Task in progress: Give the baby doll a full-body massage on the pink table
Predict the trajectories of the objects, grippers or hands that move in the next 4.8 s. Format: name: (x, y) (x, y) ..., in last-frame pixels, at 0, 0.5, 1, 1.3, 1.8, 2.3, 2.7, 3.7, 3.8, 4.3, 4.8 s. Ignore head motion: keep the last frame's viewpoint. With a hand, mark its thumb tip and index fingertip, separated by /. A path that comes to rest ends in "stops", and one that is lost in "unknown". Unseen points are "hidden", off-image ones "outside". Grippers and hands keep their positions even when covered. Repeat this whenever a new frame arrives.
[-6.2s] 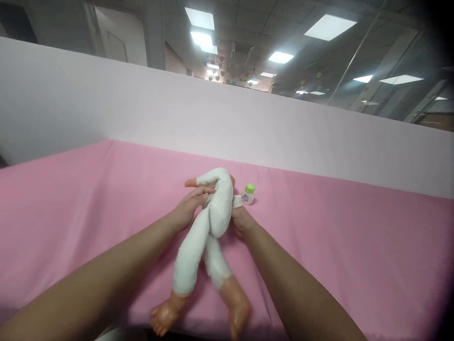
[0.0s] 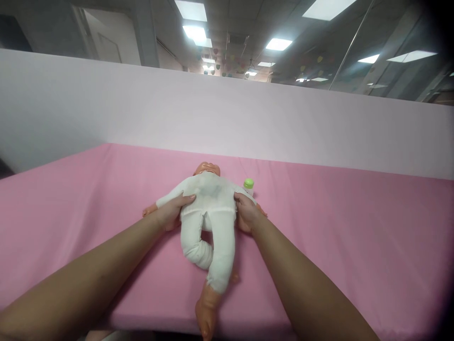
left hand: (199, 195)/(207, 196) (202, 202)/(192, 206) (213, 242)/(212, 200) (202, 252)/(213, 203) (196, 256)/(212, 206) (211, 221)/(212, 197) (201, 239)/(212, 199) (204, 241)/(212, 200) (204, 244)/(214, 202) (211, 214)/(209, 202) (213, 220)/(203, 225)
right hand: (229, 192)/(219, 199) (221, 200)/(220, 197) (222, 198)/(226, 202) (222, 200)/(225, 201) (223, 199)/(227, 202) (225, 200)/(227, 190) (227, 217)/(227, 194) (220, 238)/(225, 195) (222, 238)/(224, 198) (215, 212)/(224, 221) (213, 221)/(220, 226)

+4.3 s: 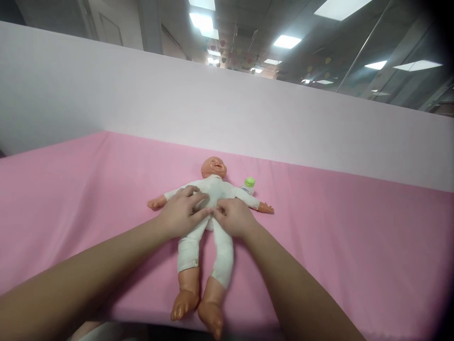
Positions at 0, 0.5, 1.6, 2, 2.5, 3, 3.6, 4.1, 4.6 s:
baby doll in white outfit: (212, 208) (209, 209) (209, 216) (209, 216) (209, 216) (209, 216) (209, 216) (211, 218) (211, 224)
left hand: (211, 211)/(210, 198) (213, 217)/(202, 221) (201, 197)/(195, 203) (197, 195)/(191, 200) (191, 192)/(192, 194) (198, 194)/(194, 197) (198, 170)/(197, 171) (215, 168)/(212, 161) (208, 168)/(208, 165)
right hand: (215, 209)/(224, 219) (213, 218)/(220, 223) (226, 199)/(231, 206) (225, 198)/(230, 204) (225, 196)/(228, 203) (226, 198)/(230, 205) (223, 184)/(223, 181) (221, 167)/(219, 165) unknown

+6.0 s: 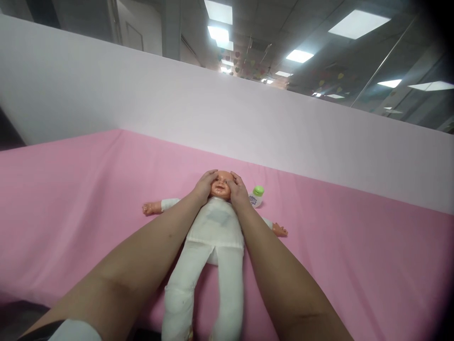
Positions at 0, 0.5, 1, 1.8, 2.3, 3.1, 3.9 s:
left hand: (218, 173)/(218, 170) (223, 176)/(221, 172) (217, 177)/(219, 171) (221, 179)/(220, 173) (219, 175)/(218, 172) (225, 180)/(221, 169) (219, 177)/(219, 171)

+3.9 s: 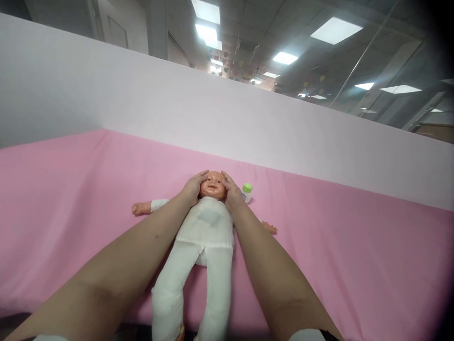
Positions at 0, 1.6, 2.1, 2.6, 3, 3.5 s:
left hand: (209, 176)/(209, 171) (215, 177)/(213, 173) (208, 176)/(209, 172) (213, 180)/(211, 173) (211, 177)/(211, 173) (205, 183)/(204, 186)
right hand: (221, 180)/(222, 171) (215, 178)/(221, 174) (222, 181)/(221, 171) (214, 179)/(220, 173) (221, 177)/(221, 174) (229, 185)/(225, 184)

